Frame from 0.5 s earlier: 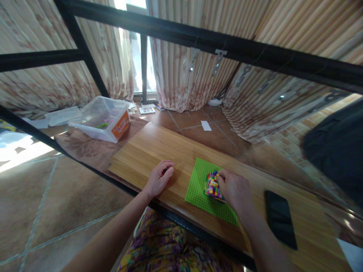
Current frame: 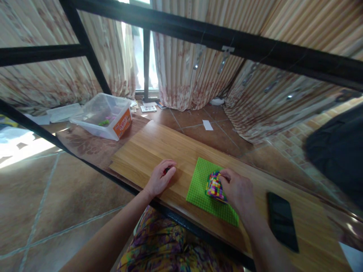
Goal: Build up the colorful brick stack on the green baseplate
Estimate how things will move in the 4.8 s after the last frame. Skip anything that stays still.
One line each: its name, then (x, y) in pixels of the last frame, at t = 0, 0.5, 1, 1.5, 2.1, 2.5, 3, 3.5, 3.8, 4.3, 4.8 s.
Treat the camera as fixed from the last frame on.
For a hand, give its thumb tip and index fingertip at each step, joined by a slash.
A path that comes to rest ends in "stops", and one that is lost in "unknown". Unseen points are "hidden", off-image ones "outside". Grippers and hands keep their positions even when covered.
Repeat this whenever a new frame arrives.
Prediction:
small white brick: hidden hidden hidden hidden (172, 175) (178, 181) (230, 182) (221, 178) stops
right hand: (222, 176)/(219, 177) (223, 169)/(222, 170) (220, 171)/(218, 176) (224, 171)/(220, 172) (174, 177)/(169, 176) (179, 181)/(177, 184) (230, 185)/(226, 182) (224, 177)/(221, 175) (222, 176)/(221, 174) (220, 175)/(220, 172) (224, 174)/(223, 168)

